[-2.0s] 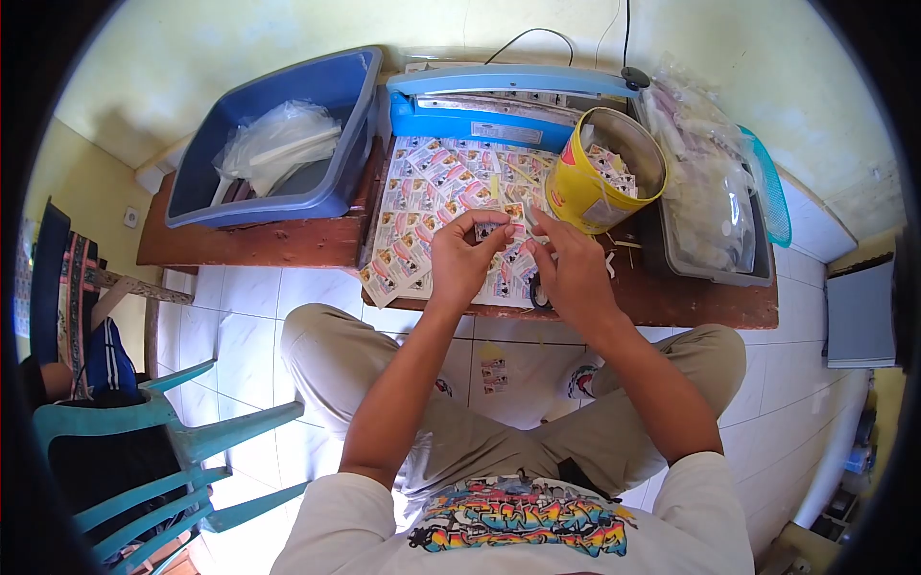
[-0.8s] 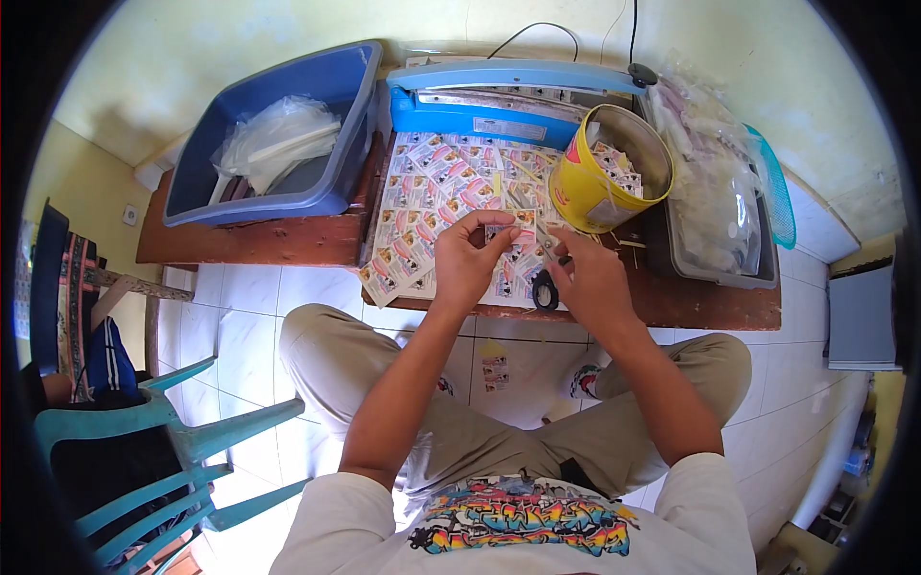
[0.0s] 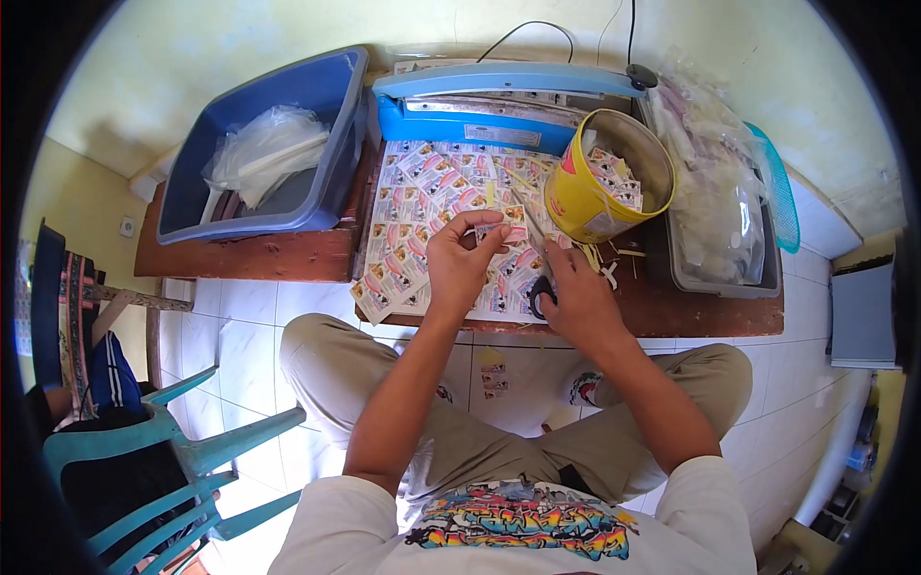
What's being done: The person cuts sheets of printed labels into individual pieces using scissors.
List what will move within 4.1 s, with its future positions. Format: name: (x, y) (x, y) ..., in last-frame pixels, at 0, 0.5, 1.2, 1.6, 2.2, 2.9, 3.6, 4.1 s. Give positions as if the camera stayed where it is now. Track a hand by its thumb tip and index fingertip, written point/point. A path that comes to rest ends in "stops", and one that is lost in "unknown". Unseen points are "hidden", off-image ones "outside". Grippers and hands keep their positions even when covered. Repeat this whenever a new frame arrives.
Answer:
black-handled scissors: (540, 252) (526, 254) (525, 245) (523, 245) (521, 246) (513, 244) stops
left hand: (506, 228)/(500, 217) (505, 216)/(487, 200) stops
right hand: (551, 297)/(552, 242) (515, 322)/(531, 238) (513, 318)/(532, 232) (514, 318)/(533, 232) (514, 317)/(530, 233) (511, 315)/(528, 235) (514, 310)/(530, 232) (511, 304)/(531, 228)

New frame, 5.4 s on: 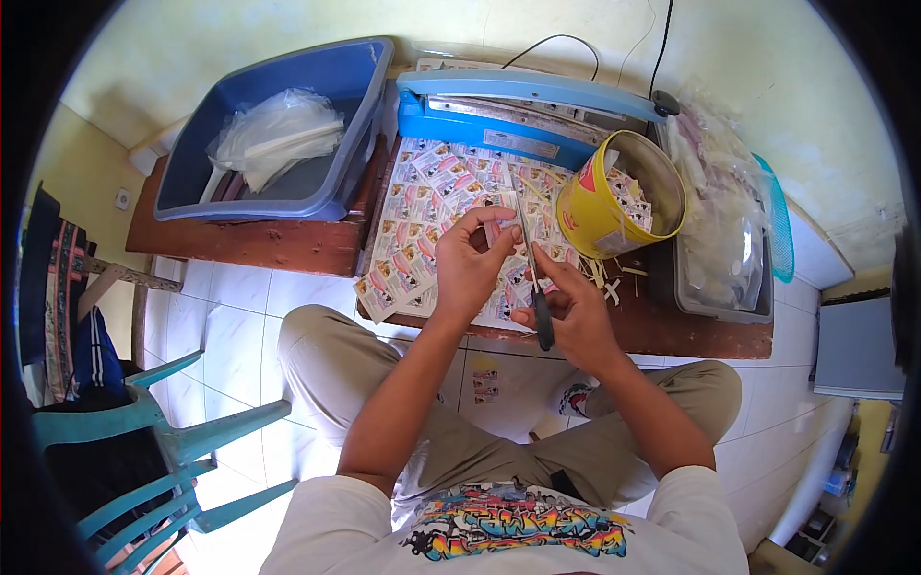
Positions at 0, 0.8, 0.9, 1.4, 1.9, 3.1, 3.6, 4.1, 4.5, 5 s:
small stack of printed labels: (501, 230) (506, 223) (506, 224) (507, 227) (508, 228) (507, 227) (512, 232) (516, 236) stops
left hand: (516, 231)/(512, 215) (518, 224)/(512, 209) (517, 224)/(512, 210) (518, 226)/(515, 212) (518, 226)/(515, 212) (520, 228)/(515, 211) (525, 233)/(521, 216) (528, 236)/(525, 219) (530, 237)/(527, 219) (534, 241)/(530, 222)

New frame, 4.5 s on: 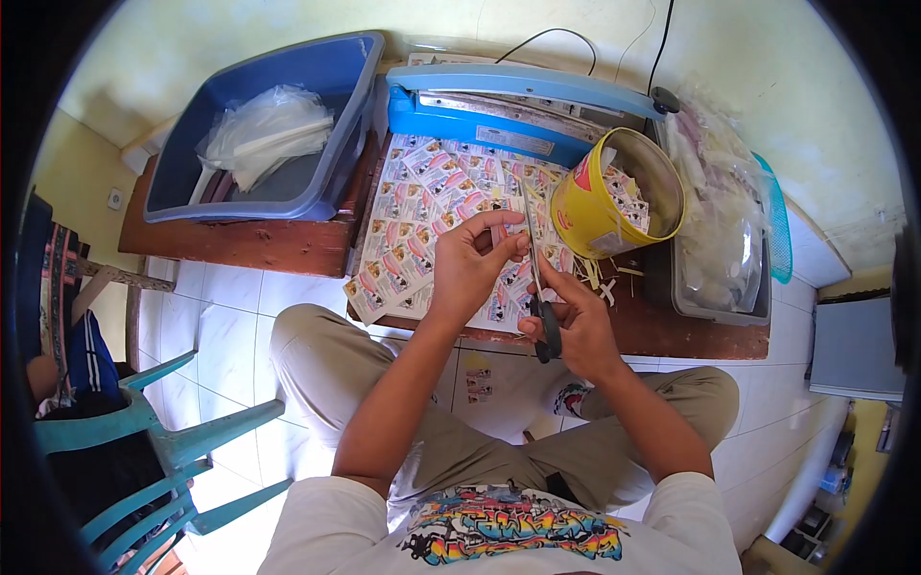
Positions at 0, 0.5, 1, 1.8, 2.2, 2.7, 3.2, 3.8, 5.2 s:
small stack of printed labels: (509, 237) (514, 241) (514, 242) (499, 228) (512, 229) (540, 265) (611, 269) (654, 194) (645, 202)
left hand: (522, 238)/(520, 219) (527, 243)/(523, 222) (525, 243)/(524, 224) (514, 240)/(510, 210) (509, 246)/(511, 215) (530, 283)/(546, 254) (590, 305)/(611, 247) (632, 203)/(639, 156) (631, 211)/(632, 170)
right hand: (517, 326)/(535, 257) (517, 322)/(540, 253) (516, 324)/(539, 252) (522, 308)/(545, 242) (545, 308)/(541, 254) (559, 294)/(557, 254) (646, 280)/(633, 241) (676, 199)/(668, 172) (668, 215)/(683, 179)

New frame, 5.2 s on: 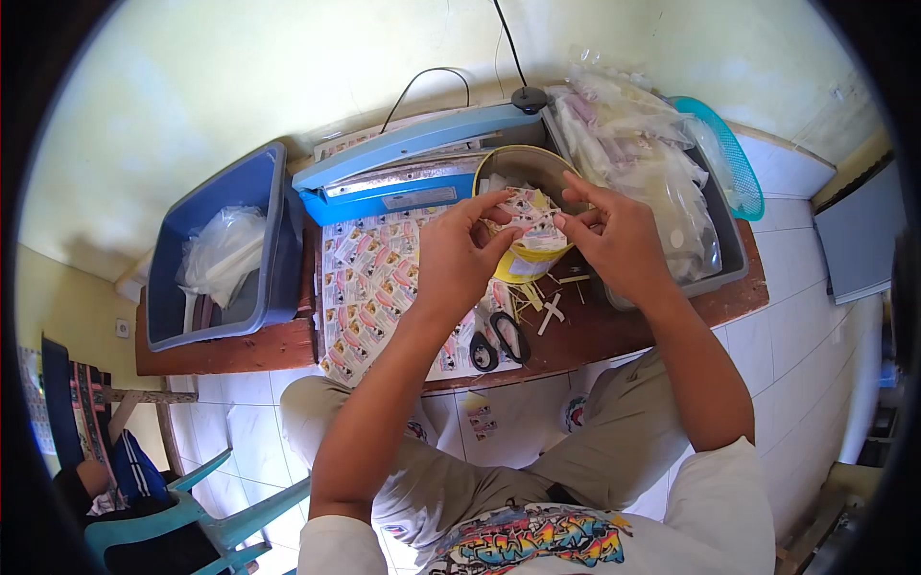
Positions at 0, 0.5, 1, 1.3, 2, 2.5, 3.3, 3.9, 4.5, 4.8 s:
long strip of printed labels: (368, 325) (368, 325) (368, 325) (368, 325) (398, 300) (401, 302) (411, 303) (414, 311) (421, 304) (426, 302)
left hand: (519, 235)/(506, 193) (491, 231)/(482, 200) (424, 258)/(417, 235) (381, 302)/(372, 282) (409, 328)/(371, 290) (402, 330)/(374, 285) (404, 326)/(393, 303) (417, 345)/(410, 341) (417, 349)/(389, 319) (419, 353)/(390, 308)
right hand: (562, 221)/(571, 174) (529, 243)/(533, 190) (437, 291)/(432, 236) (404, 315)/(397, 267) (408, 325)/(404, 285) (422, 325)/(416, 287) (427, 326)/(427, 283) (438, 307)/(437, 287) (446, 308)/(437, 286) (457, 309)/(451, 285)

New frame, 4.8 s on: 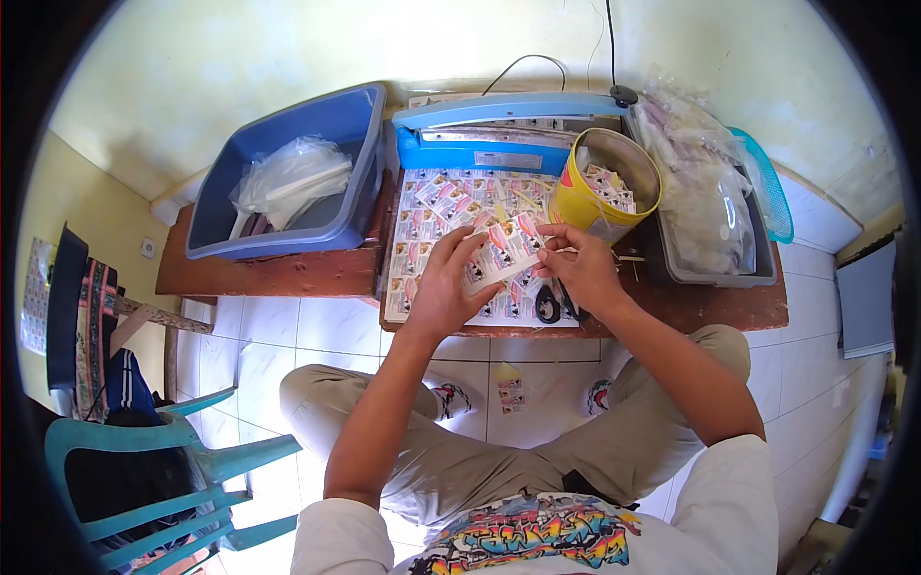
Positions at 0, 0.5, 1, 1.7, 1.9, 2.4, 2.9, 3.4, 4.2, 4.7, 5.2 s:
black-handled scissors: (551, 280) (546, 266) (541, 257) (549, 253) (549, 262) stops
long strip of printed labels: (498, 253) (490, 244) (482, 237) (469, 218) (470, 214) (471, 203) (489, 209) (499, 216) stops
left hand: (496, 288)/(483, 236) (488, 281)/(469, 228) (480, 270)/(463, 227) (474, 252)/(455, 220) (479, 246)/(462, 214) (484, 237)/(464, 205) (494, 247)/(484, 212) (508, 254)/(502, 219) stops
right hand: (540, 253)/(536, 233) (551, 291)/(553, 250) (552, 305)/(548, 256) (537, 306)/(552, 243) (543, 316)/(548, 252) (539, 309)/(547, 252) (535, 314)/(538, 250) stops

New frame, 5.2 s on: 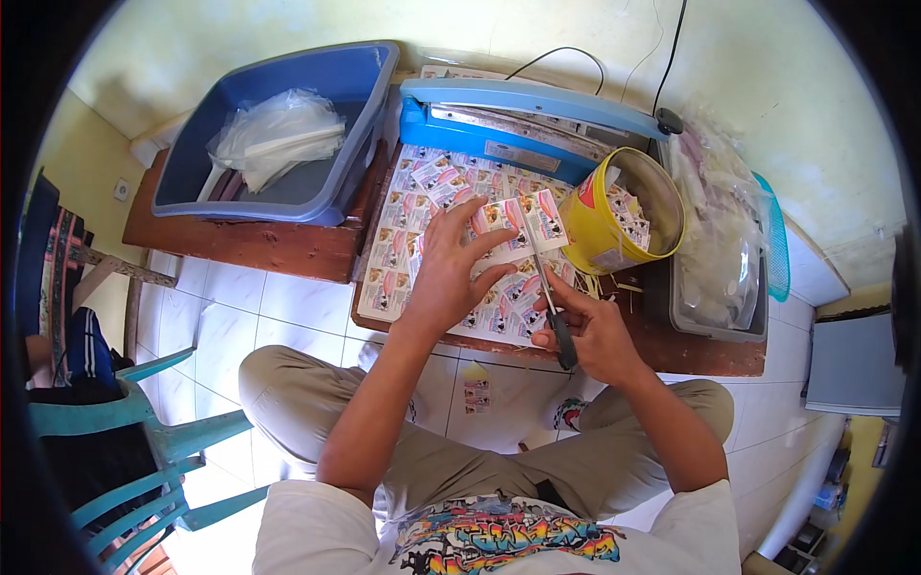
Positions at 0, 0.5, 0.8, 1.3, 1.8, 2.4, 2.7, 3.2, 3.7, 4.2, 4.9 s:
black-handled scissors: (545, 286) (544, 281) (540, 278) (537, 276) (539, 266) (537, 268) (537, 268) (536, 270) (531, 270) (531, 273) (522, 273)
long strip of printed labels: (509, 231) (506, 227) (502, 222) (497, 221) (504, 231) (505, 234) (506, 235) (504, 236) (488, 240) (476, 244) (461, 250)
left hand: (506, 272)/(511, 233) (508, 267)/(508, 231) (504, 264)/(503, 228) (496, 265)/(498, 227) (506, 274)/(509, 238) (504, 274)/(507, 240) (506, 275)/(509, 241) (503, 277)/(507, 242) (497, 280)/(501, 245) (483, 277)/(483, 242) (471, 276)/(469, 240)
right hand: (529, 342)/(543, 269) (528, 337)/(542, 266) (525, 333)/(536, 263) (525, 332)/(534, 262) (528, 320)/(539, 254) (524, 322)/(537, 257) (526, 320)/(536, 258) (524, 323)/(534, 260) (520, 326)/(529, 261) (521, 331)/(529, 260) (549, 333)/(530, 280)

